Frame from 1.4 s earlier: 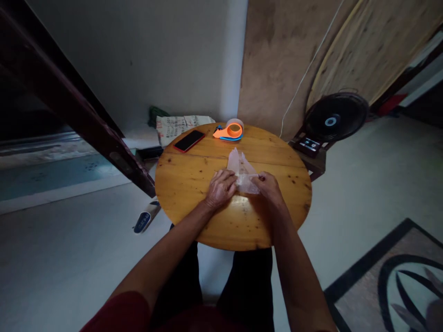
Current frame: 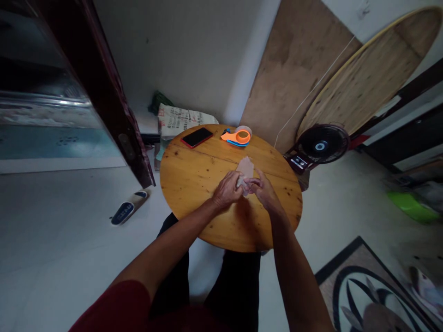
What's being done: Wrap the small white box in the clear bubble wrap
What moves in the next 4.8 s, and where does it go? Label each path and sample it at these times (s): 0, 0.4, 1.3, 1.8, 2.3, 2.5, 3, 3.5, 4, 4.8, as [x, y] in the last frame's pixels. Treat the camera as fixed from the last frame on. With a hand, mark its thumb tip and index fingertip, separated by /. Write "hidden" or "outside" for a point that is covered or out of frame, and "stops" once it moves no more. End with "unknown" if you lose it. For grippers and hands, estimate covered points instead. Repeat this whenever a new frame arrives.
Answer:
clear bubble wrap: [245, 173] [246, 172] [244, 173] [245, 175] [246, 173] [245, 173] [246, 171] [247, 173] [244, 180] [243, 188]
left hand: [240, 186]/[244, 178] [242, 184]/[239, 185] [242, 187]/[244, 175] [242, 188]/[248, 177] [242, 188]/[247, 179] [242, 188]/[248, 180] [241, 189]/[250, 180] [242, 187]/[245, 179] [241, 185]/[241, 172] [241, 187]/[241, 182]
right hand: [249, 184]/[251, 167] [248, 187]/[249, 169] [251, 165]/[248, 162] [249, 163]/[245, 157] [249, 166]/[250, 170] [246, 166]/[248, 168] [248, 164]/[248, 162] [251, 170]/[253, 169] [251, 181]/[251, 180] [247, 194]/[244, 191]

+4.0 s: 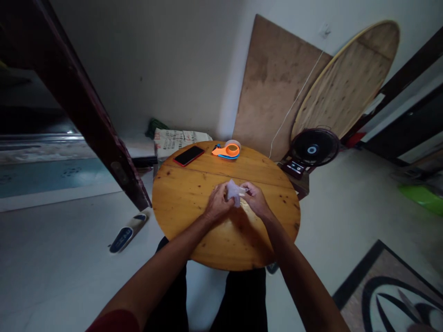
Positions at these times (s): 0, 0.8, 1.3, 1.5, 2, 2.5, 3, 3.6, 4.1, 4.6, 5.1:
clear bubble wrap: [234, 193] [233, 200] [231, 202] [231, 202] [233, 199] [233, 203] [233, 202] [231, 204] [230, 204] stops
small white box: [233, 195] [233, 200] [231, 202] [231, 202] [233, 200] [233, 204] [233, 203] [231, 204] [230, 204] stops
left hand: [232, 198]/[231, 185] [232, 200]/[232, 195] [229, 205]/[234, 190] [230, 204]/[234, 191] [230, 199]/[231, 196] [236, 203]/[237, 192] [236, 203]/[237, 194] [235, 201]/[235, 196] [234, 199]/[234, 196] [232, 196]/[231, 195] [231, 193]/[231, 192]
right hand: [239, 193]/[239, 192] [237, 206]/[234, 204] [236, 209]/[230, 204] [238, 207]/[232, 204] [232, 210]/[235, 194] [234, 208]/[235, 196] [236, 204]/[238, 191] [236, 205]/[235, 195] [236, 204]/[233, 198] [238, 206]/[231, 198] [231, 209]/[228, 198]

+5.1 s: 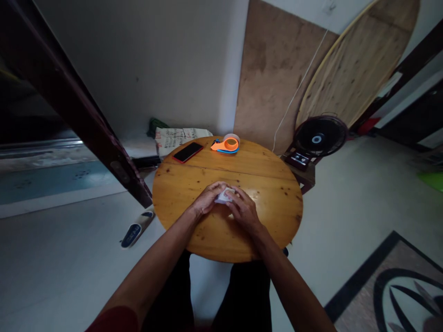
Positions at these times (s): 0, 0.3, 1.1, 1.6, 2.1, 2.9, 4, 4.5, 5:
left hand: [227, 186]/[229, 186] [228, 189]/[229, 184] [230, 192]/[228, 180] [228, 193]/[228, 182] [228, 193]/[229, 191] [225, 191]/[227, 188] [230, 194]/[226, 177] [230, 195]/[228, 181] [228, 194]/[227, 184]
right hand: [229, 203]/[225, 192] [230, 201]/[227, 192] [230, 202]/[233, 186] [231, 201]/[233, 186] [231, 201]/[233, 186] [229, 203]/[234, 185] [230, 203]/[234, 185] [230, 203]/[231, 188] [230, 203]/[228, 193]

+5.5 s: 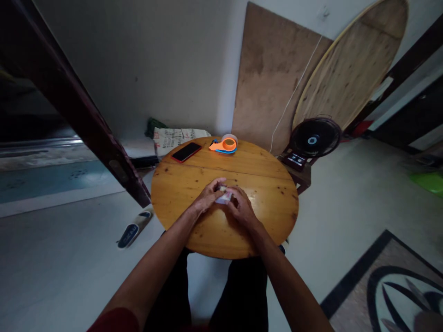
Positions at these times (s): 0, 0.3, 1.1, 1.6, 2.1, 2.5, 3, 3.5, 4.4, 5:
left hand: [226, 192]/[226, 180] [225, 192]/[225, 179] [223, 193]/[225, 181] [223, 194]/[225, 182] [221, 193]/[224, 181] [224, 189]/[222, 179] [227, 190]/[223, 177] [220, 184]/[216, 173] [227, 192]/[223, 176] [229, 194]/[227, 179]
right hand: [228, 202]/[224, 190] [227, 201]/[224, 190] [228, 201]/[223, 192] [228, 201]/[223, 193] [228, 201]/[228, 185] [228, 202]/[230, 185] [228, 201]/[229, 185] [230, 200]/[235, 181] stops

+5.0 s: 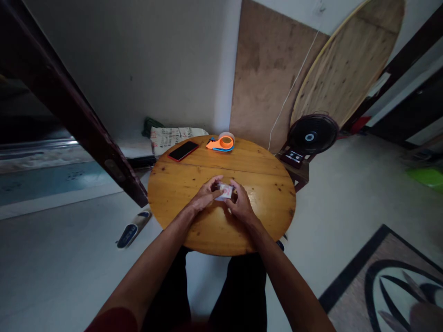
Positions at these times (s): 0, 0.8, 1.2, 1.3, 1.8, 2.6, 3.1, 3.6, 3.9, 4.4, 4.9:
right hand: [227, 200]/[230, 181] [226, 198]/[224, 185] [227, 197]/[223, 187] [227, 197]/[223, 188] [227, 198]/[223, 190] [227, 197]/[225, 188] [227, 197]/[225, 186] [226, 199]/[229, 182] stops

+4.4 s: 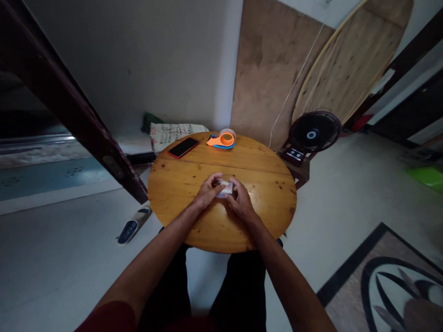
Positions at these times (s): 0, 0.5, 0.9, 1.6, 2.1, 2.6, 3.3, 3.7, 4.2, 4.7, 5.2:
left hand: [226, 185]/[223, 175] [223, 182]/[218, 172] [225, 185]/[220, 173] [225, 186]/[222, 173] [226, 186]/[224, 175] [225, 185]/[223, 175] [225, 185]/[223, 175] [221, 182]/[219, 173] [212, 176]/[209, 171] [206, 174]/[206, 171] [220, 183]/[218, 175]
right hand: [227, 196]/[230, 180] [227, 196]/[231, 178] [229, 196]/[230, 179] [228, 196]/[229, 180] [228, 196]/[226, 183] [229, 196]/[224, 187] [228, 196]/[223, 186] [228, 197]/[230, 178] stops

